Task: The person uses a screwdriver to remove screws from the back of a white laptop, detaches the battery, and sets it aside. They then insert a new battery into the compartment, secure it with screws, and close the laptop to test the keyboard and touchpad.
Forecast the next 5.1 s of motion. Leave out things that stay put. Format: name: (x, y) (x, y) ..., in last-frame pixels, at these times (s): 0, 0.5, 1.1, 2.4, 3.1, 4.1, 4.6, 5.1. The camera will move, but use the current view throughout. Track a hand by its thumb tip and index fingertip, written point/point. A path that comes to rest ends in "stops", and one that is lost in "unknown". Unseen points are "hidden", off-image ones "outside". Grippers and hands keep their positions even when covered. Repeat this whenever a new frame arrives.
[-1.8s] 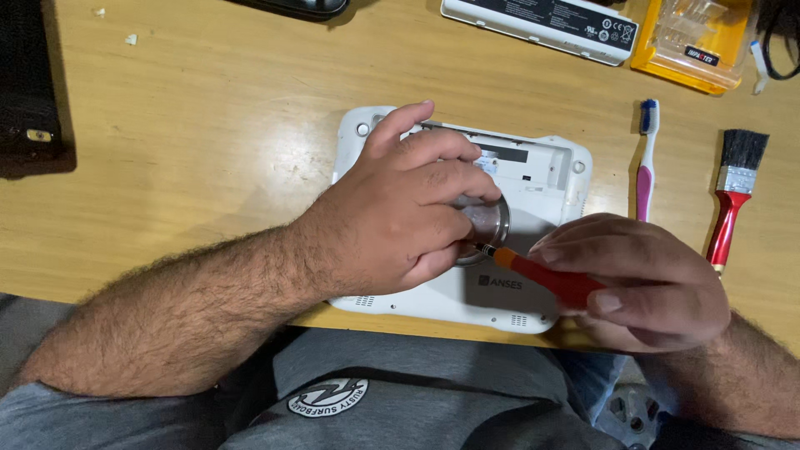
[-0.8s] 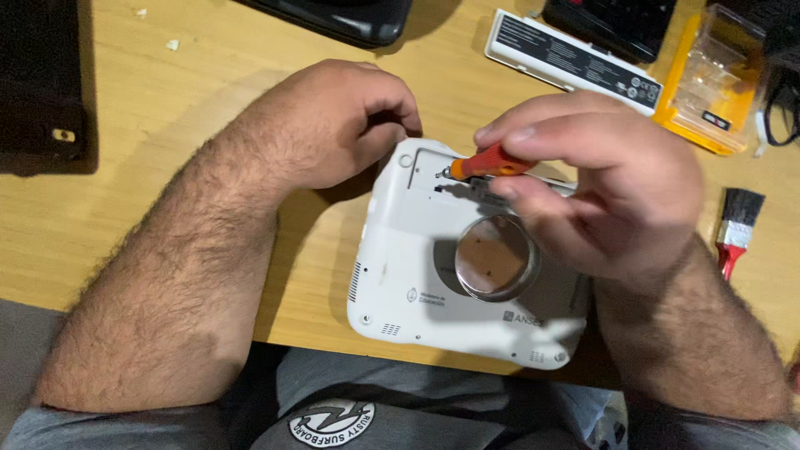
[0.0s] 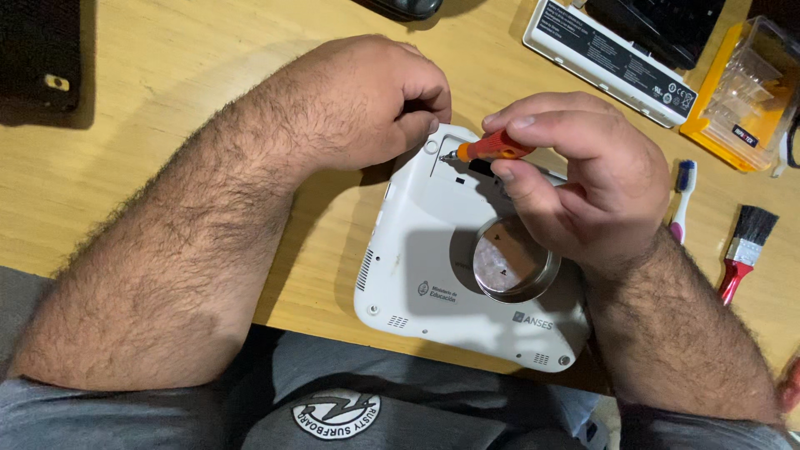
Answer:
red and orange precision screwdriver: (490, 148) (484, 150) (485, 150) (474, 139) (475, 137) (476, 138) (477, 145) (478, 138)
left hand: (421, 119)/(434, 128) (424, 120)/(434, 127) (488, 194)/(485, 130) (471, 160)/(465, 127) (417, 101)/(443, 109) (453, 150)/(477, 149) (459, 156)/(464, 149) (459, 157)/(458, 150)
right hand: (499, 159)/(516, 126) (494, 155)/(509, 134) (498, 164)/(518, 141) (469, 149)/(484, 123) (461, 150)/(494, 108) (468, 164)/(493, 120) (476, 154)/(492, 142) (481, 146)/(496, 137)

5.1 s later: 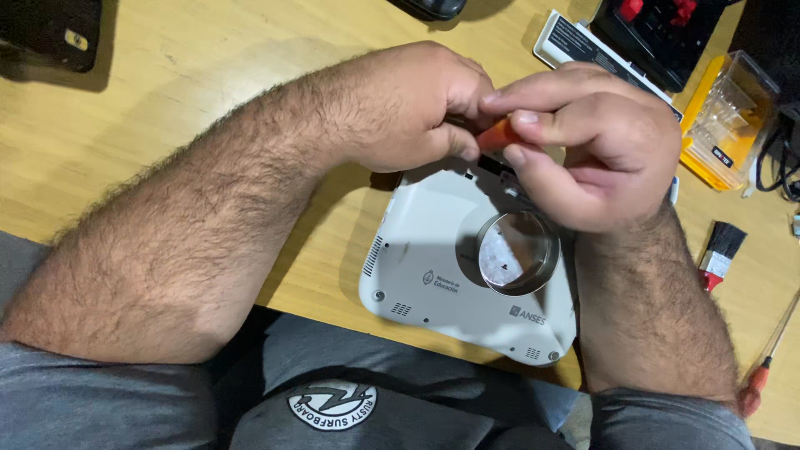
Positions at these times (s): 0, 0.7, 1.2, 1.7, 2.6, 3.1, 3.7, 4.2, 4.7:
red and orange precision screwdriver: (496, 135) (494, 134) (491, 141) (495, 141) (493, 133) (494, 138) (491, 135) (489, 138) (711, 169)
left hand: (473, 154)/(472, 147) (466, 149)/(514, 133) (459, 129)/(484, 150) (474, 156)/(480, 153) (442, 94)/(461, 90) (434, 110)/(450, 128) (434, 112)/(448, 123) (434, 113)/(449, 118) (443, 118)/(451, 127)
right hand: (502, 141)/(519, 133) (487, 150)/(518, 117) (487, 158)/(525, 140) (502, 145)/(522, 147) (496, 138)/(527, 127) (479, 149)/(526, 138) (478, 145)/(520, 132) (474, 150)/(521, 133) (706, 176)/outside

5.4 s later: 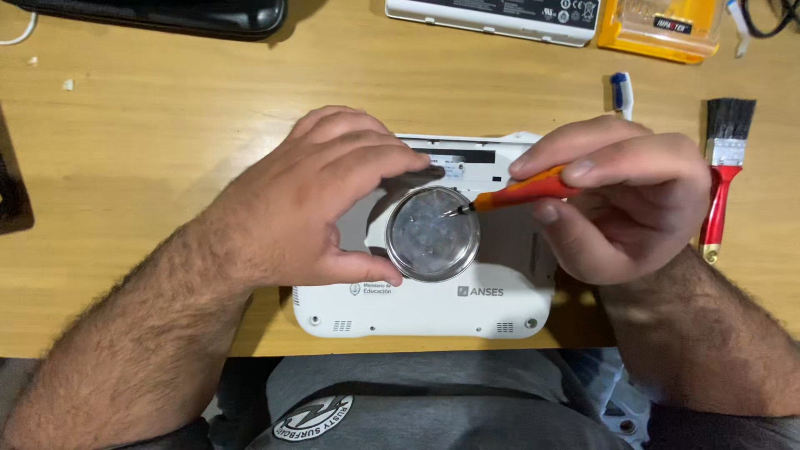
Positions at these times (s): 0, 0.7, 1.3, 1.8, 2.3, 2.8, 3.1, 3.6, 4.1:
red and orange precision screwdriver: (520, 193) (486, 204) (503, 212) (502, 233) (489, 253) (484, 279) (482, 276) (546, 176) (511, 157)
left hand: (396, 294)/(421, 167) (407, 249)/(410, 210) (422, 229)/(410, 231) (422, 232)/(403, 234) (420, 230)/(397, 238) (415, 233)/(393, 248) (412, 238)/(395, 247) (418, 263)/(424, 205) (409, 223)/(414, 195)
right hand: (546, 195)/(576, 176) (505, 219)/(524, 197) (544, 217)/(585, 197) (530, 257)/(569, 249) (508, 291)/(526, 263) (499, 307)/(530, 299) (487, 315)/(536, 300) (567, 178)/(622, 161) (525, 165)/(548, 130)

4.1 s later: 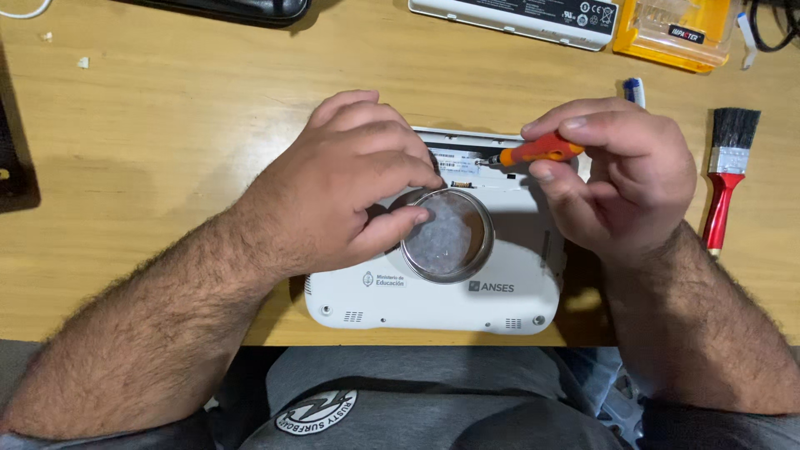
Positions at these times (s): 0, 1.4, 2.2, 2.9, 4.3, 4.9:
red and orange precision screwdriver: (531, 151) (512, 149) (512, 155) (516, 151) (511, 152) (508, 156)
left hand: (427, 214)/(434, 185) (400, 168)/(418, 150) (400, 167)/(417, 150) (356, 127)/(384, 94) (372, 148)/(397, 112) (373, 149)/(397, 117)
right hand: (545, 160)/(571, 126) (496, 165)/(544, 142) (532, 164)/(541, 145) (547, 153)/(557, 147) (504, 170)/(550, 146) (493, 164)/(554, 163)

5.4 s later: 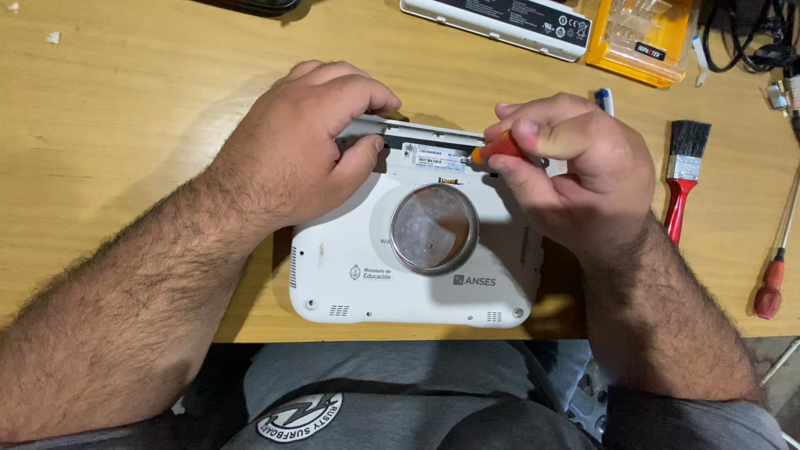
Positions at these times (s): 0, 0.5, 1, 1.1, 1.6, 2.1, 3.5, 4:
red and orange precision screwdriver: (496, 150) (494, 154) (513, 157) (531, 158) (487, 240) (527, 228) (575, 200) (557, 203)
round metal screw dish: (434, 228) (434, 228) (434, 228) (434, 228) (433, 231) (435, 219) (363, 49) (363, 49)
left hand: (370, 144)/(392, 112) (367, 143)/(391, 111) (391, 158)/(406, 121) (396, 177)/(420, 139) (398, 310)/(468, 181) (415, 279)/(469, 172) (415, 165)/(430, 119) (453, 237)/(460, 207)
right hand: (494, 155)/(527, 148) (485, 160)/(502, 159) (520, 174)/(536, 147) (548, 172)/(574, 149) (502, 261)/(517, 242) (556, 247)/(592, 217) (621, 211)/(666, 183) (606, 207)/(656, 185)

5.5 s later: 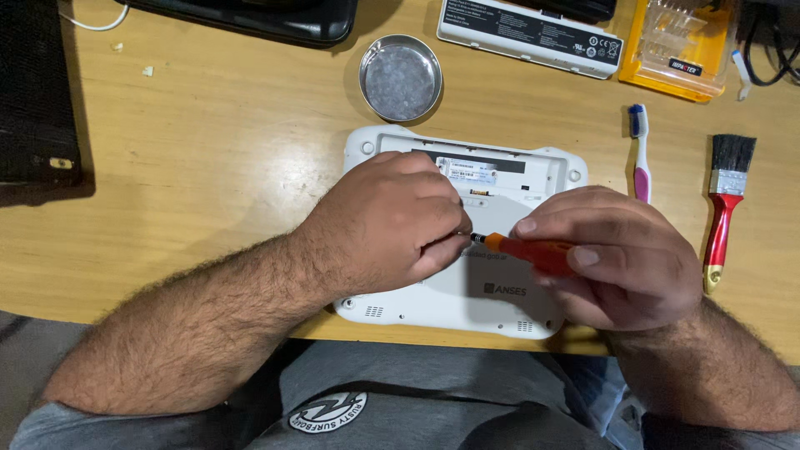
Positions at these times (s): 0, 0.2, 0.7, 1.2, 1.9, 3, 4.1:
red and orange precision screwdriver: (535, 252) (533, 249) (535, 159) (515, 154) (512, 150) (496, 145) (498, 145)
left hand: (466, 229)/(451, 234) (460, 249)/(462, 223) (406, 166)/(417, 136) (401, 162)/(403, 153) (408, 162)/(400, 155) (402, 173)/(399, 156) (405, 172)/(403, 152)
right hand: (541, 281)/(570, 258) (554, 287)/(583, 256) (550, 166)/(576, 146) (522, 168)/(550, 147) (542, 165)/(551, 138) (525, 154)/(531, 145) (531, 153)/(538, 143)

